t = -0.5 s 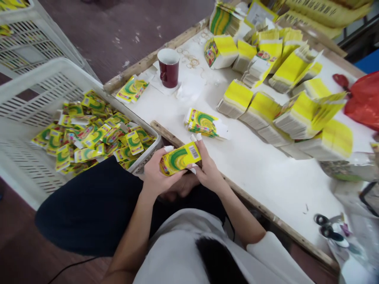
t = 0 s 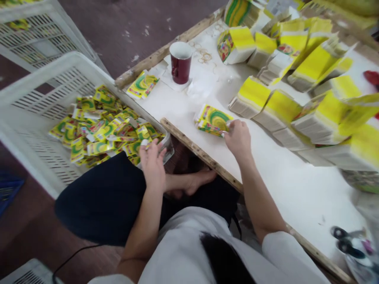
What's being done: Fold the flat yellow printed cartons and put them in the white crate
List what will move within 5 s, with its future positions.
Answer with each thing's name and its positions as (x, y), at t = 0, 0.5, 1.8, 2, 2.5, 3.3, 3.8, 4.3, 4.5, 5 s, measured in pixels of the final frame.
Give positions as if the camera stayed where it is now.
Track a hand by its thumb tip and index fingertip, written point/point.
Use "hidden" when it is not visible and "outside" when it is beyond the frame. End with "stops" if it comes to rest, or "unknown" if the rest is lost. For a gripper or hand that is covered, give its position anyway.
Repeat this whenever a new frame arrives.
yellow printed carton: (216, 120) (165, 162) (187, 163) (195, 170) (190, 162) (193, 166) (192, 164) hidden hidden hidden
yellow printed carton: hidden (214, 123) (214, 123) (214, 123) (214, 123) (214, 123) (214, 123) (214, 123) (215, 121) (165, 162)
right hand: (223, 132)/(228, 128) (180, 177)/(185, 164) (203, 167)/(208, 161) (211, 154)/(209, 165) (210, 165)/(194, 153) (197, 170)/(197, 148) (199, 174)/(194, 159) (222, 134)/(225, 125) (220, 134)/(226, 129) (183, 174)/(189, 171)

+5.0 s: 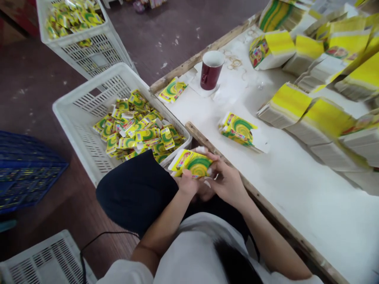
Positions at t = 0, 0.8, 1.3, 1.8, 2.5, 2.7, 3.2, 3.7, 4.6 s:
yellow printed carton: (192, 163) (188, 161) (212, 179) (206, 164) (221, 178) (220, 150) (210, 145) (206, 147) (204, 141)
left hand: (183, 165)/(205, 154) (183, 158)/(194, 158) unknown
right hand: (205, 177)/(211, 176) (204, 178)/(199, 169) (238, 173)/(227, 175) (227, 164)/(219, 167) (234, 164)/(218, 162) (245, 157)/(222, 144) (217, 142)/(204, 124) (207, 155)/(208, 131) (205, 152)/(209, 130)

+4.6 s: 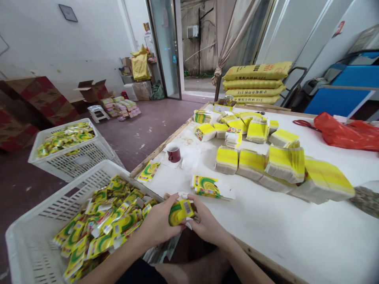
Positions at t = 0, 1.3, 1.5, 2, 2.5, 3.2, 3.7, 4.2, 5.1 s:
yellow printed carton: (207, 185) (208, 185) (209, 175) (159, 203) (161, 203) (159, 204) (160, 207) (157, 205) (179, 208)
left hand: (179, 223)/(180, 197) (175, 259)/(182, 228) (191, 244)/(193, 220) (160, 195)/(176, 191) (162, 200)/(178, 196) (149, 194)/(171, 195) (155, 213)/(159, 216) (164, 197)/(167, 202) (184, 223)/(176, 191)
right hand: (186, 222)/(182, 200) (218, 194)/(219, 188) (218, 188)/(222, 187) (166, 224)/(176, 218) (165, 219)/(176, 212) (162, 227)/(174, 220) (164, 231)/(174, 219) (153, 237)/(167, 217) (186, 209)/(181, 211)

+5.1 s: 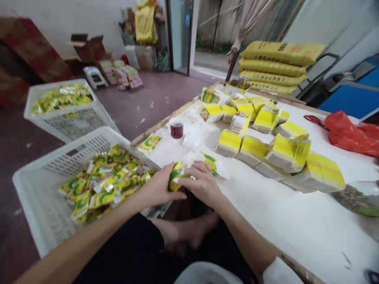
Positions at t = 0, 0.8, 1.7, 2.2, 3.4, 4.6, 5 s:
yellow printed carton: (177, 177) (187, 174) (187, 173) (188, 178) (186, 185) (184, 183) (162, 172)
left hand: (181, 189)/(175, 162) (181, 183)/(183, 165) (173, 175)/(186, 170) (176, 185)/(185, 170) (179, 199)/(185, 174) (181, 192)/(182, 167) (162, 181)/(166, 171)
right hand: (185, 178)/(180, 179) (195, 168)/(187, 174) (191, 177)/(193, 180) (191, 182)/(193, 182) unknown

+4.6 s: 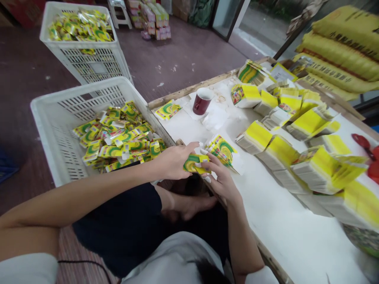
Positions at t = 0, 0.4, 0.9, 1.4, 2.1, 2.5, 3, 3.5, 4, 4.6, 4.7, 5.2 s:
yellow printed carton: (197, 163) (176, 145) hidden hidden hidden hidden hidden hidden hidden hidden hidden hidden
yellow printed carton: (223, 151) (223, 151) (224, 150) (209, 155) (185, 157) (190, 171) (196, 156) (205, 165) (209, 174) (199, 165) stops
left hand: (191, 171)/(200, 147) (174, 154)/(179, 146) (176, 191)/(184, 175) (211, 173)/(214, 157) (206, 160)/(198, 147) unknown
right hand: (201, 172)/(198, 166) (216, 163)/(220, 155) (226, 162)/(232, 158) (208, 168)/(218, 166) (194, 166)/(202, 161) (212, 170)/(207, 172) (204, 171)/(209, 166) (217, 160)/(209, 158) unknown

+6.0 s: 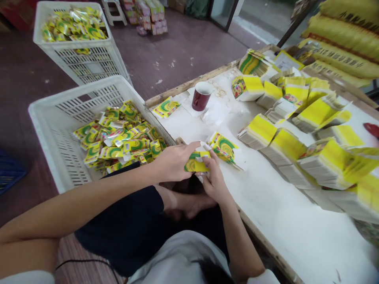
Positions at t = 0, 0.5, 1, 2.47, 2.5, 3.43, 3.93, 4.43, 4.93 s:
yellow printed carton: (197, 162) (200, 165) (169, 136) hidden hidden hidden hidden hidden hidden
yellow printed carton: (224, 148) (224, 148) (224, 148) (204, 160) (198, 160) (204, 170) (201, 168) (198, 174) (196, 163)
left hand: (193, 170)/(201, 145) (194, 172)/(203, 149) (172, 149)/(177, 130) (197, 148)/(204, 144) (198, 152)/(203, 144) (199, 180)/(208, 156) (195, 178)/(203, 160) (191, 185)/(203, 163) (193, 171)/(194, 155)
right hand: (199, 172)/(197, 161) (202, 174)/(203, 162) (220, 159)/(225, 149) (211, 166)/(210, 165) (212, 167)/(208, 166) (212, 160)/(196, 159) (211, 162)/(193, 149) (195, 175)/(198, 156) (201, 171)/(200, 156)

